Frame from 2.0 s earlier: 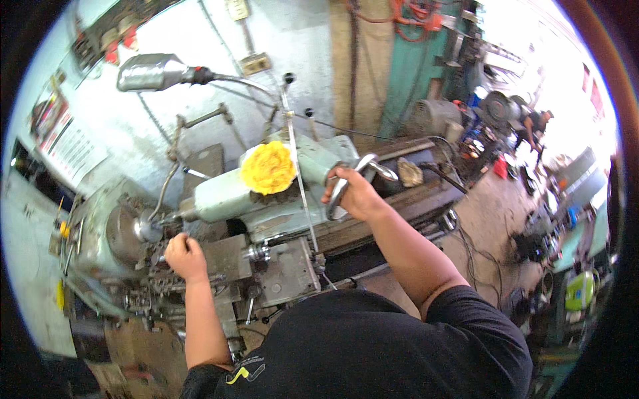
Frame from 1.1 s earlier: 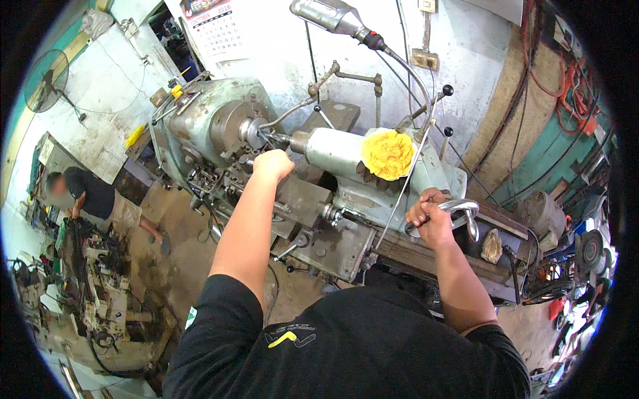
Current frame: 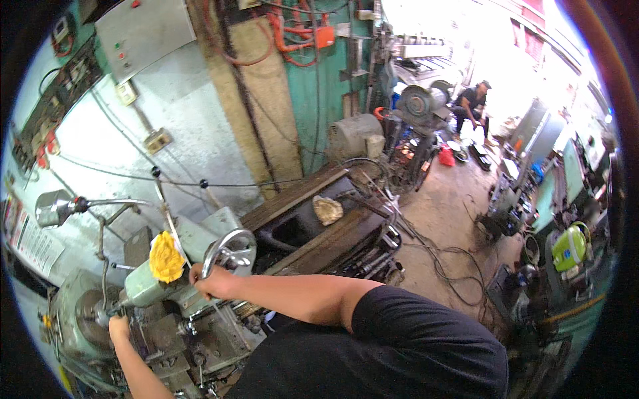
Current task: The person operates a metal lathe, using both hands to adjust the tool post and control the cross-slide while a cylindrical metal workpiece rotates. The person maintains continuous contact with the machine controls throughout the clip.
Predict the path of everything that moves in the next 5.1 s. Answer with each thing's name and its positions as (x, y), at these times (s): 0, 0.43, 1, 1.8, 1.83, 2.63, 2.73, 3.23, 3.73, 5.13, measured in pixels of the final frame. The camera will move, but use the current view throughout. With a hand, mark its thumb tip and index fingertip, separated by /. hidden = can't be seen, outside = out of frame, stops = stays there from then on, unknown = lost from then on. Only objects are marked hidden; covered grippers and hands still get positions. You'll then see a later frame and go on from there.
chrome tailstock handwheel: (229, 258) (227, 257) (229, 257) (235, 260) (234, 258) (236, 257) (235, 257) (243, 251) (242, 254) (231, 265)
right hand: (198, 288)/(194, 283) (197, 287)/(192, 282) (198, 289)/(195, 283) (210, 283)/(210, 275) (211, 282)/(210, 274) (211, 282)/(212, 274) (210, 281)/(211, 272) (221, 283)/(219, 277) (233, 294)/(223, 284) (225, 235)/(227, 238)

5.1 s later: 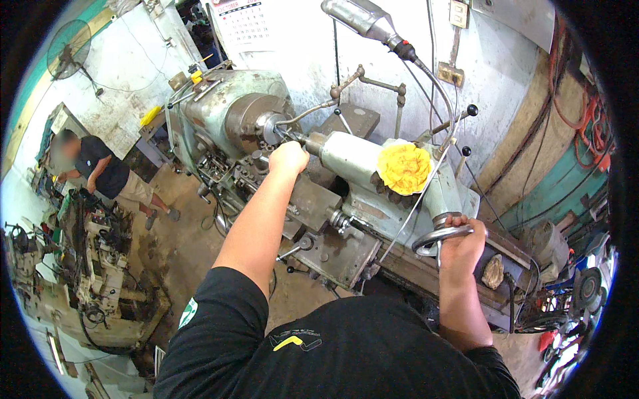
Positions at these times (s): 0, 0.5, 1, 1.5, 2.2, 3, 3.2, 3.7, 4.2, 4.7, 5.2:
right hand: (470, 218)/(466, 220) (454, 222)/(460, 219) (453, 223)/(461, 216) (412, 239)/(432, 224) (409, 241)/(428, 226) (404, 250)/(413, 243) (405, 249)/(413, 242) (407, 248)/(413, 242) (414, 254)/(419, 246) (465, 248)/(460, 238) (466, 217)/(456, 217)

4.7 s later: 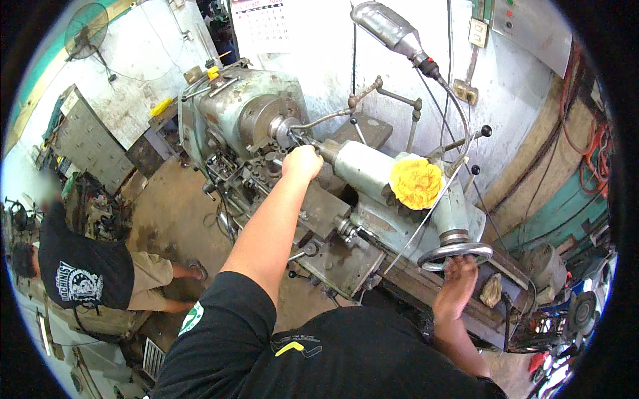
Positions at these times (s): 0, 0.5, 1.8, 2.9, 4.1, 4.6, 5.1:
right hand: (469, 265)/(464, 256) (472, 235)/(462, 234) (429, 245)/(449, 246) (492, 234)/(483, 233) (470, 230)/(465, 230) (459, 233)/(460, 229) (432, 240)/(435, 234)

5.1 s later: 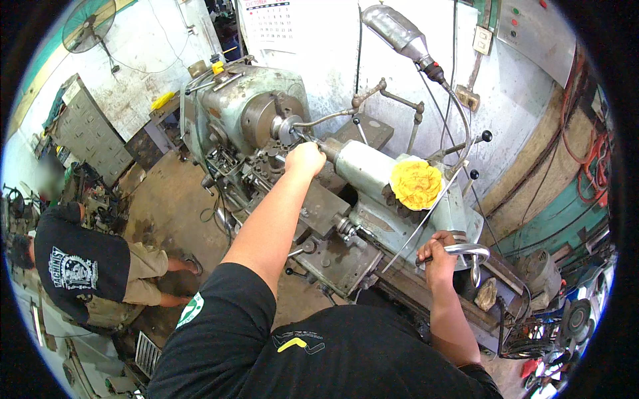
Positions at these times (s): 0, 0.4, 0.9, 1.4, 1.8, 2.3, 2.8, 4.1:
right hand: (430, 240)/(434, 235) (429, 240)/(433, 234) (415, 248)/(419, 243) (412, 250)/(415, 246) (412, 250)/(415, 246) (410, 257)/(412, 251) (451, 258)/(440, 254) (452, 244)/(461, 237)

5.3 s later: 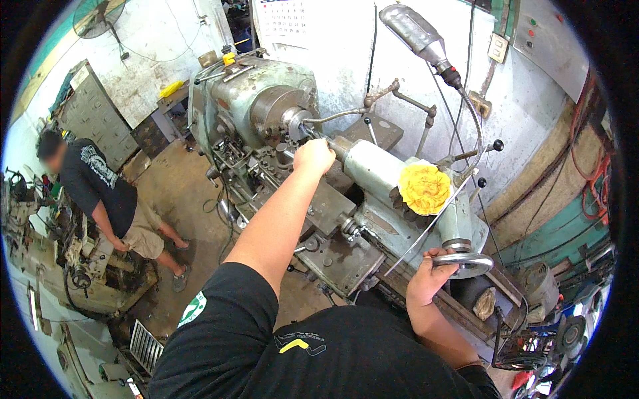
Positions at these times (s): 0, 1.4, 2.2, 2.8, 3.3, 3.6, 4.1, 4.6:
right hand: (427, 257)/(447, 247) (411, 264)/(425, 254) (416, 260)/(424, 252) (417, 272)/(424, 262) (415, 258)/(415, 252) (415, 256)/(417, 252) (416, 266)/(422, 260) (495, 256)/(479, 258)

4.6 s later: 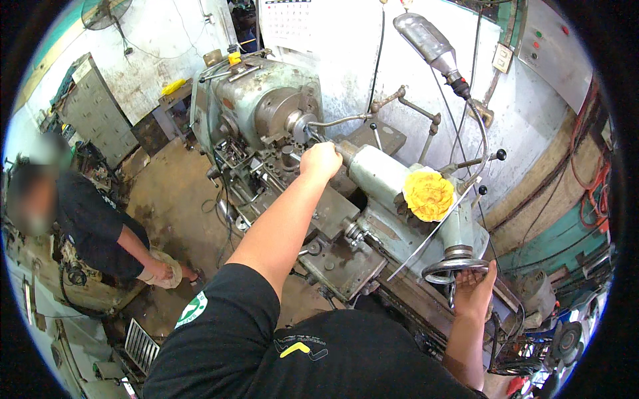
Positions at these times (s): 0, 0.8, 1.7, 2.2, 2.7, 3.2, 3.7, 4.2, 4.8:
chrome tailstock handwheel: (456, 270) (462, 274) (480, 285) (470, 280) stops
left hand: (337, 155)/(331, 154) (352, 163)/(346, 166) (362, 172)/(356, 175) stops
right hand: (495, 263)/(479, 264) (490, 256)/(483, 260) (513, 266)/(511, 272) (502, 262)/(510, 271) (503, 262)/(512, 271) (505, 262)/(510, 262) (470, 264)/(479, 264) (504, 258)/(495, 262) (495, 258)/(490, 266)

